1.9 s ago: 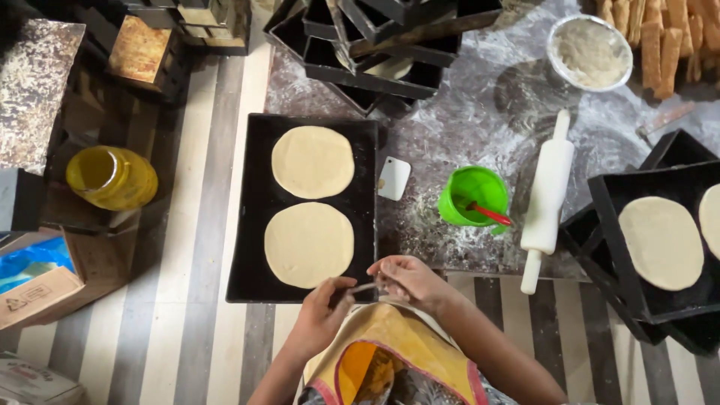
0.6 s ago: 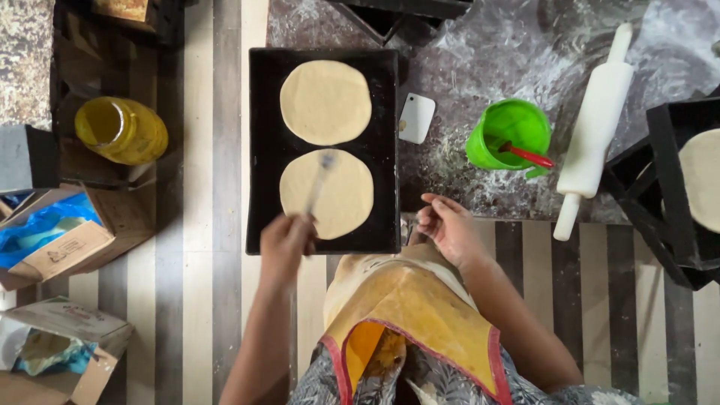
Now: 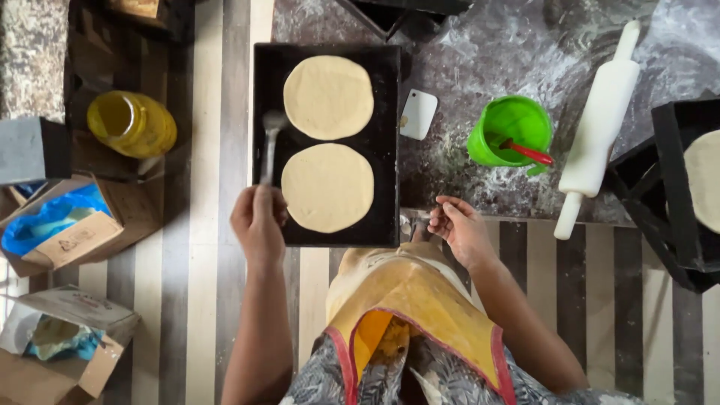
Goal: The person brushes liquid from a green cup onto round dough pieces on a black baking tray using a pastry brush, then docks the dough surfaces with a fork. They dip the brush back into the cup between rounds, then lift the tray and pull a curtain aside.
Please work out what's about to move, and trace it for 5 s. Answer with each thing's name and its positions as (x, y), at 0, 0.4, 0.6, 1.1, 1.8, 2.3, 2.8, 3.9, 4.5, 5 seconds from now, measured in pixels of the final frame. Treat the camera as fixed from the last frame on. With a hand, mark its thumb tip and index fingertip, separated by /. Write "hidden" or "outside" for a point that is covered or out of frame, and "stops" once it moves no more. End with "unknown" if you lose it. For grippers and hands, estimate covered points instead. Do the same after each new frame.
metal fork: (269, 155) (267, 174) (277, 208) (286, 212) (342, 201) (354, 189) (344, 166) (302, 196) (319, 215) (327, 160)
left hand: (268, 192)/(281, 201) (257, 207)/(270, 219) (270, 214)/(280, 230) (286, 249)/(296, 261) (329, 236)/(335, 247) (342, 204)/(348, 221) (336, 185)/(343, 200) (296, 204)/(303, 223) (315, 231)/(320, 250) (320, 200)/(325, 222)
right hand: (448, 207)/(440, 202) (440, 214)/(432, 210) (429, 211)/(421, 207) (422, 214)/(414, 211) (439, 204)/(434, 199) (454, 212)/(464, 197) (448, 217)/(458, 199) stops

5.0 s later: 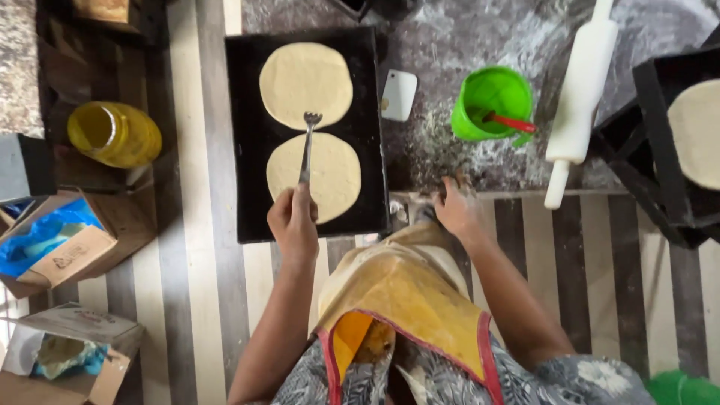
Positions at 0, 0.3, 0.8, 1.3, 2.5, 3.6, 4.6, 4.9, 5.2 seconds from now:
metal fork: (307, 152) (324, 192) (294, 157) (234, 99) (244, 25) (295, 63) (310, 59) (314, 79) (299, 117)
left hand: (304, 194)/(312, 215) (314, 213)/(322, 230) (293, 194)/(307, 217) (241, 139)/(253, 146) (244, 59)/(255, 78) (284, 73)/(292, 86) (308, 85)/(318, 104) (306, 107)/(315, 123) (292, 119)/(298, 136)
right hand: (434, 200)/(445, 181) (437, 201)/(445, 180) (450, 209)/(452, 188) (456, 191)/(464, 173) stops

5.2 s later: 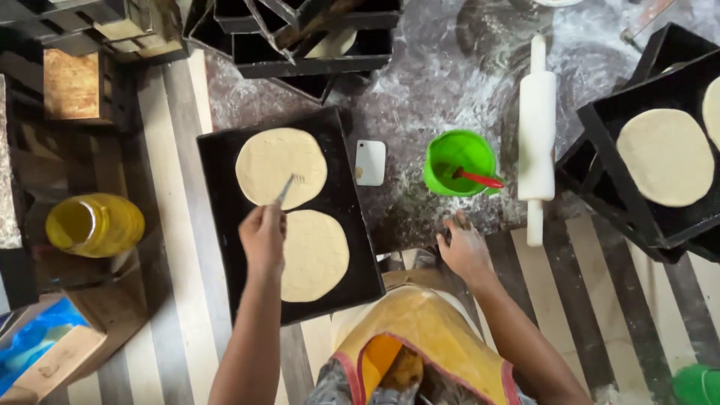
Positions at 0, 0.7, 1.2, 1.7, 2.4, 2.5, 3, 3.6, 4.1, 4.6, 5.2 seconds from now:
metal fork: (283, 192) (258, 211) (242, 158) (249, 162) (286, 145) (289, 148) (263, 147) (262, 167) (272, 136) (251, 156) (252, 209)
left hand: (277, 195)/(285, 211) (252, 222)/(261, 237) (247, 191)/(259, 205) (243, 167)/(255, 183) (277, 156)/(288, 170) (285, 164)/(295, 177) (260, 181)/(270, 200) (263, 170)/(272, 184) (268, 167)/(279, 185) (248, 183)/(261, 204) (246, 225)/(261, 241)
right hand: (440, 233)/(448, 217) (440, 233)/(448, 218) (441, 233)/(448, 217) (440, 229)/(448, 213) (441, 233)/(448, 219) (441, 232)/(447, 219) (440, 229)/(447, 215) (440, 229)/(447, 214) (440, 234)/(446, 218) (442, 233)/(449, 216) (483, 281)/(482, 266)

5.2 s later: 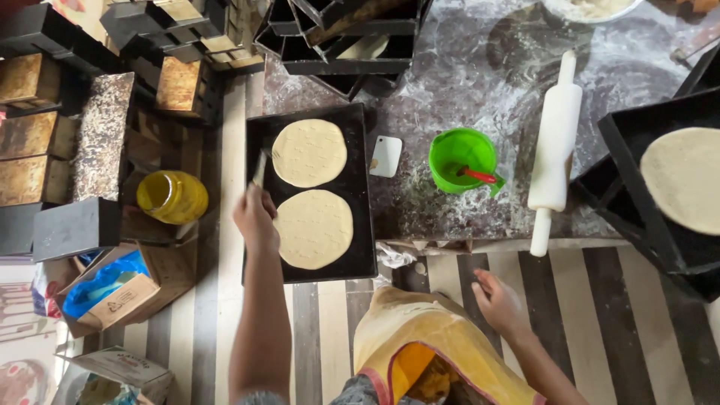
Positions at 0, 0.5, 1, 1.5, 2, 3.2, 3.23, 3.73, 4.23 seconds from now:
metal fork: (260, 171) (249, 145) (238, 132) (268, 152) (284, 152) (298, 206) (291, 206) (200, 208) (244, 236)
left hand: (253, 183)/(263, 198) (241, 152)/(248, 163) (234, 151)/(241, 164) (260, 162)/(264, 174) (273, 176)/(278, 190) (273, 234)/(277, 245) (265, 234)/(270, 243) (196, 227)/(206, 234) (232, 245)/(239, 256)
right hand: (476, 284)/(479, 270) (455, 281)/(464, 273) (414, 270)/(422, 261) (410, 272)/(418, 264) (409, 278)/(417, 269) (392, 272)/(400, 265) (391, 272)/(399, 264) (362, 243)/(372, 250) (366, 239)/(376, 248)

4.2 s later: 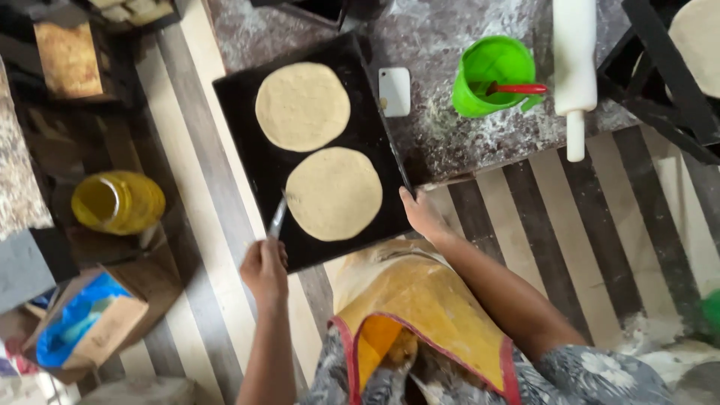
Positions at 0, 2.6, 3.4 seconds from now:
black baking tray with two dough rounds: (315, 150) outside outside
right hand: (402, 188)/(409, 195) outside (666, 233)/(655, 236)

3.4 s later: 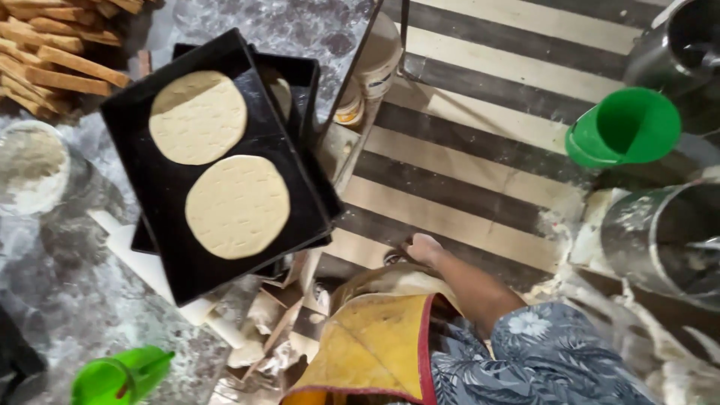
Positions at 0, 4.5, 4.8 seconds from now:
left hand: (290, 385)/(294, 381) outside outside
right hand: (401, 245)/(405, 243) outside outside

